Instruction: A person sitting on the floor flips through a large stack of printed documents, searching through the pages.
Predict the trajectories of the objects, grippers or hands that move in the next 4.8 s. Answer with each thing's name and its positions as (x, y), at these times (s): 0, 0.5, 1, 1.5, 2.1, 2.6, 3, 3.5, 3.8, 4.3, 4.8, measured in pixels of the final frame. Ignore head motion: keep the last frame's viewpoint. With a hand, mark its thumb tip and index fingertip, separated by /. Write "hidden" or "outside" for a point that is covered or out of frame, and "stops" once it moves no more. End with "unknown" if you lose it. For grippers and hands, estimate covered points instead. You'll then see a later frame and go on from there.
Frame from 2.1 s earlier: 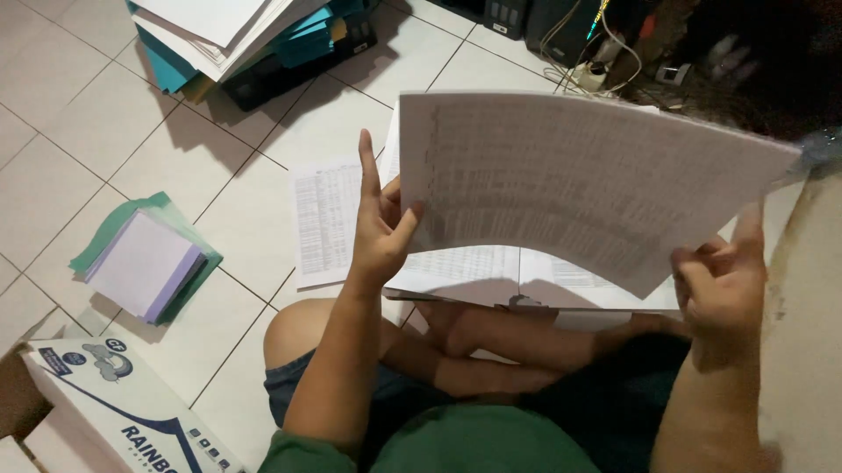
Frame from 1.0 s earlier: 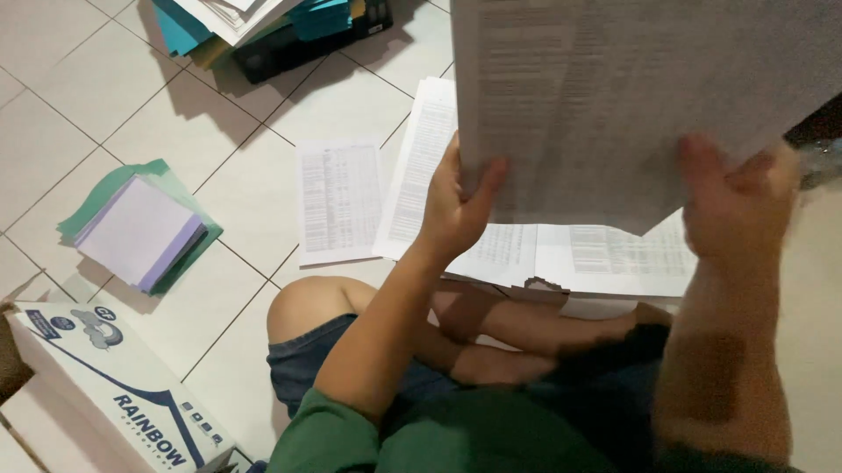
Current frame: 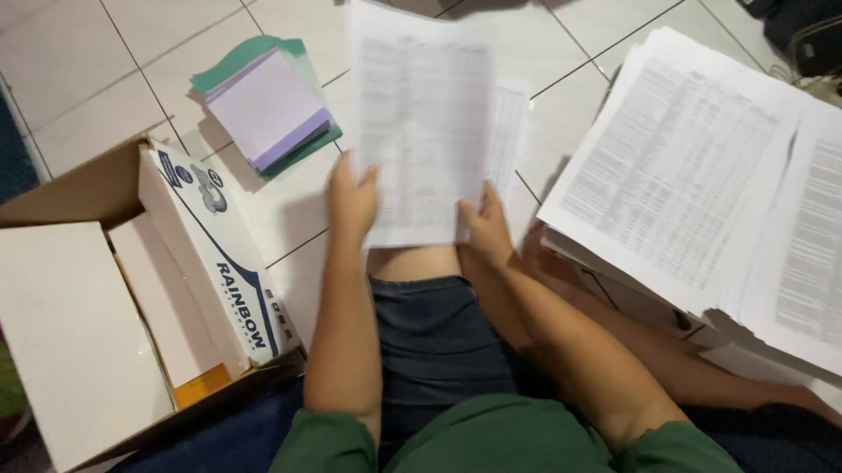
sheaf of printed table sheets: (421, 129) (499, 132) (483, 133) (483, 132) (481, 133) (479, 137) (478, 134) (478, 135) (480, 137) (482, 146) (482, 146)
left hand: (373, 165)/(351, 152) (409, 154)/(415, 149) (433, 153)/(418, 161) (433, 164)/(419, 164) (431, 166)/(418, 164) (427, 166)/(412, 163) (427, 166)/(415, 168) (430, 168)/(417, 167) (431, 167)/(417, 166) (574, 171)/(547, 205) (607, 229)/(603, 193)
right hand: (460, 199)/(477, 174) (514, 184)/(527, 165) (502, 182)/(507, 166) (498, 181)/(508, 166) (495, 179)/(505, 166) (500, 194)/(508, 194) (485, 218)/(513, 186) (489, 215)/(506, 200) (490, 216)/(516, 190) (698, 363)/(669, 345) outside

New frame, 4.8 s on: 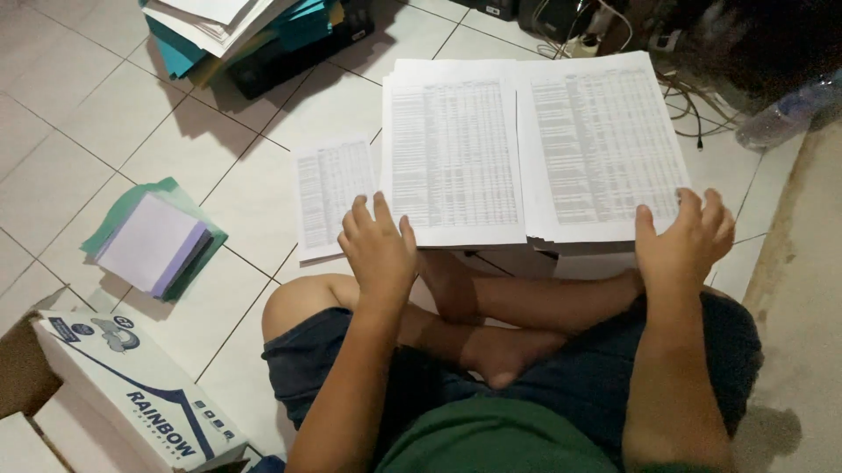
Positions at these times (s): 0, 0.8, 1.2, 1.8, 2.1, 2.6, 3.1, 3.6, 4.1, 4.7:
bundle of white printed pages: (601, 147) (596, 152) (601, 155) (577, 128) (478, 138) (445, 146) (665, 104) (592, 147) (523, 100) (451, 144)
left hand: (401, 218)/(378, 193) (550, 245)/(557, 230) (556, 229)/(570, 223) (431, 250)/(414, 227) (420, 248)/(414, 236) (418, 199)/(419, 196) (568, 240)/(552, 238) (561, 225)/(564, 225) (435, 255)/(420, 231) (411, 225)/(418, 221)
right hand: (644, 209)/(681, 192) (679, 213)/(687, 208) (610, 251)/(611, 218) (599, 216)/(576, 165) (471, 207)/(466, 206) (449, 212)/(427, 191) (688, 154)/(695, 92) (604, 241)/(582, 200) (551, 166)/(525, 138) (456, 234)/(440, 201)

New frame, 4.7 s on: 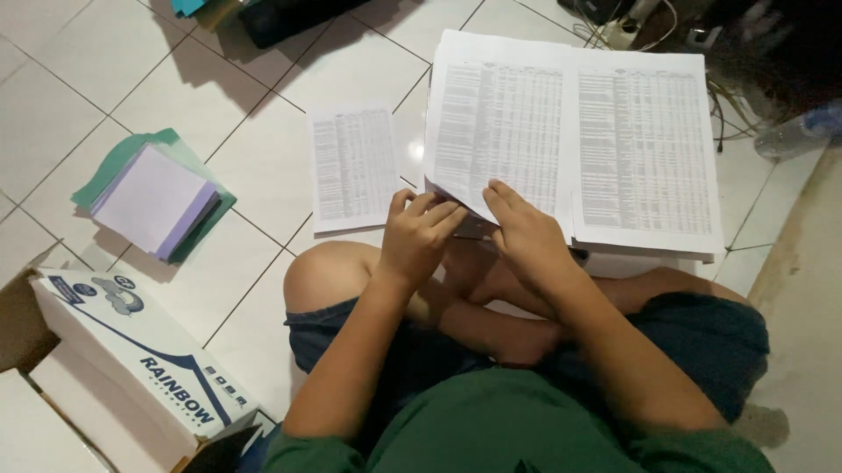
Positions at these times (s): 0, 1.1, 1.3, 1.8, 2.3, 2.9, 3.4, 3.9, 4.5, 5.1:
bundle of white printed pages: (500, 131) (574, 119) (801, 109) (649, 142) (649, 147) (641, 154) (511, 108) (493, 130) (701, 104) (640, 145)
left hand: (457, 214)/(465, 212) (543, 197)/(555, 180) (626, 215)/(629, 198) (604, 238)/(596, 243) (600, 248)/(592, 235) (561, 200)/(566, 187) (456, 241)/(451, 210) (445, 233)/(442, 227) (606, 231)/(587, 223) (592, 228)/(584, 238)
right hand: (500, 228)/(485, 191) (629, 159)/(601, 174) (814, 196)/(827, 180) (663, 252)/(631, 213) (670, 248)/(637, 213) (693, 251)/(651, 204) (532, 187)/(503, 165) (492, 216)/(473, 190) (790, 133)/(817, 115) (636, 241)/(624, 210)

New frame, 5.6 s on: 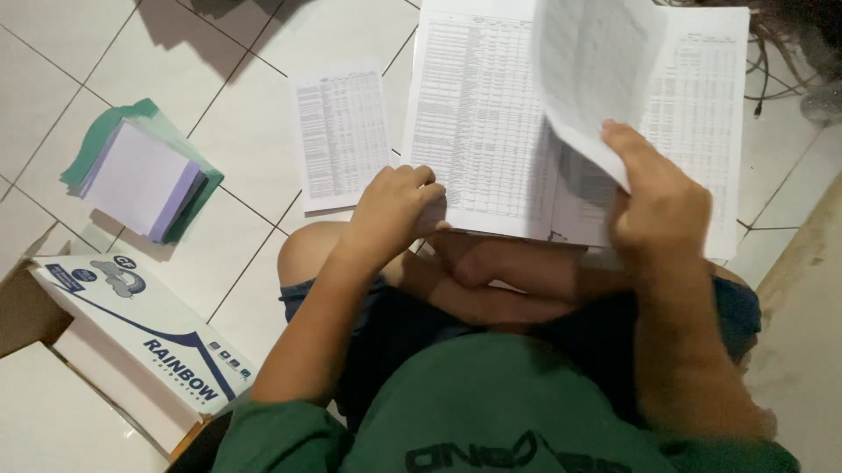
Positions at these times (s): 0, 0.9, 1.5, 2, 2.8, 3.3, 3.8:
bundle of white printed pages: (595, 79) (629, 94) (661, 130) (657, 126) (523, 75) (486, 89) (783, 108)
left hand: (446, 223)/(428, 205) (545, 193)/(551, 186) (584, 235)/(575, 245) (587, 244)/(582, 237) (442, 221)/(437, 201) (445, 172)/(453, 171) (607, 249)/(590, 226)
right hand: (626, 176)/(608, 127) (636, 146)/(628, 147) (665, 245)/(636, 200) (672, 248)/(632, 198) (541, 167)/(517, 133) (500, 197)/(473, 161) (829, 205)/(827, 201)

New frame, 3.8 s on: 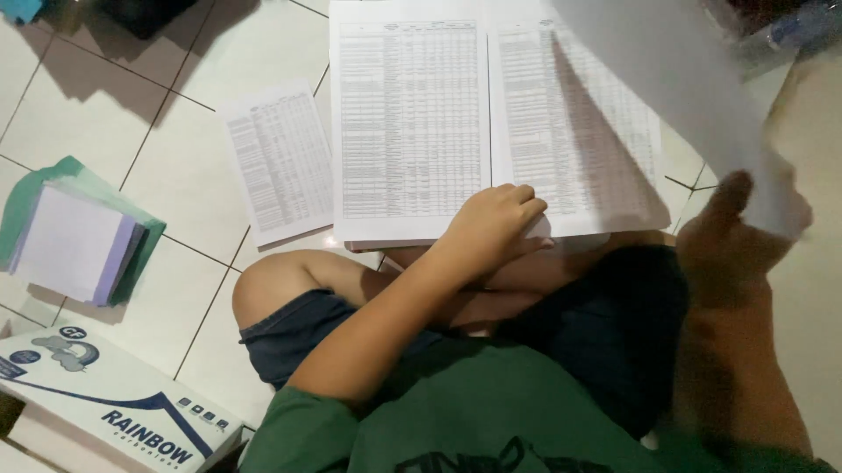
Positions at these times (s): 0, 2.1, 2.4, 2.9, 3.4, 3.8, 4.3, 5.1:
bundle of white printed pages: (678, 85) (705, 74) (564, 107) (568, 107) (559, 121) (432, 75) (400, 119) (576, 108)
left hand: (548, 243)/(529, 222) (552, 228)/(525, 223) (553, 235)/(529, 229) (524, 230)/(521, 237) (485, 205)/(481, 209) (382, 237)/(368, 223) (365, 220)/(371, 218) (538, 228)/(524, 241)
right hand: (732, 175)/(734, 169) (767, 153)/(773, 120) (606, 205)/(592, 171) (598, 221)/(576, 186) (611, 198)/(602, 197) (469, 169)/(445, 136) (406, 227)/(397, 189) (610, 204)/(592, 170)

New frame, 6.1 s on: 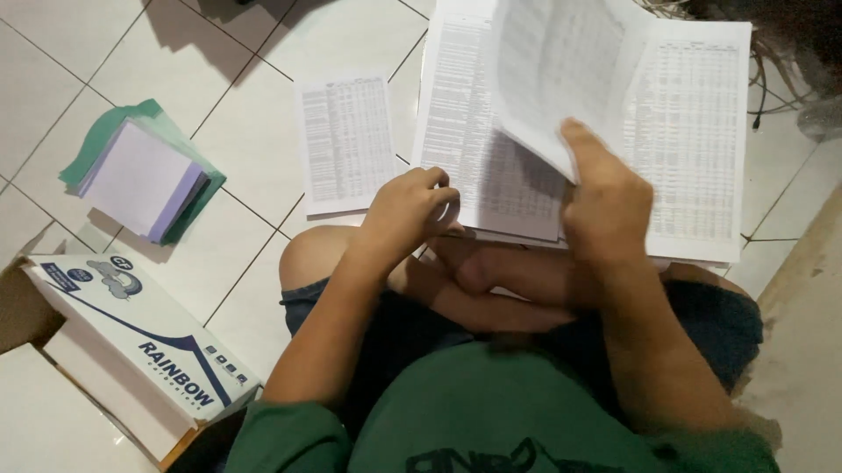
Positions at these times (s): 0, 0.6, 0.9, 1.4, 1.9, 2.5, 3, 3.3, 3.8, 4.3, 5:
bundle of white printed pages: (566, 76) (503, 112) (499, 113) (498, 121) outside (663, 129) (563, 79) (511, 108) (631, 84) (651, 60) (615, 105)
left hand: (456, 220)/(451, 203) (441, 229)/(441, 230) (446, 229)/(436, 226) (441, 204)/(445, 207) (625, 250)/(604, 231) (607, 239)/(613, 237) (459, 217)/(450, 209) (450, 214)/(450, 216) (431, 116)/(350, 57) (451, 109)/(427, 68) (474, 92)/(444, 36)
right hand: (575, 160)/(568, 131) (511, 212)/(489, 185) (500, 210)/(478, 183) (483, 222)/(481, 182) outside (663, 253)/(644, 210) (565, 154)/(560, 133) (481, 212)/(495, 177) (705, 156)/(711, 137) (718, 156)/(763, 153) (721, 137)/(795, 112)

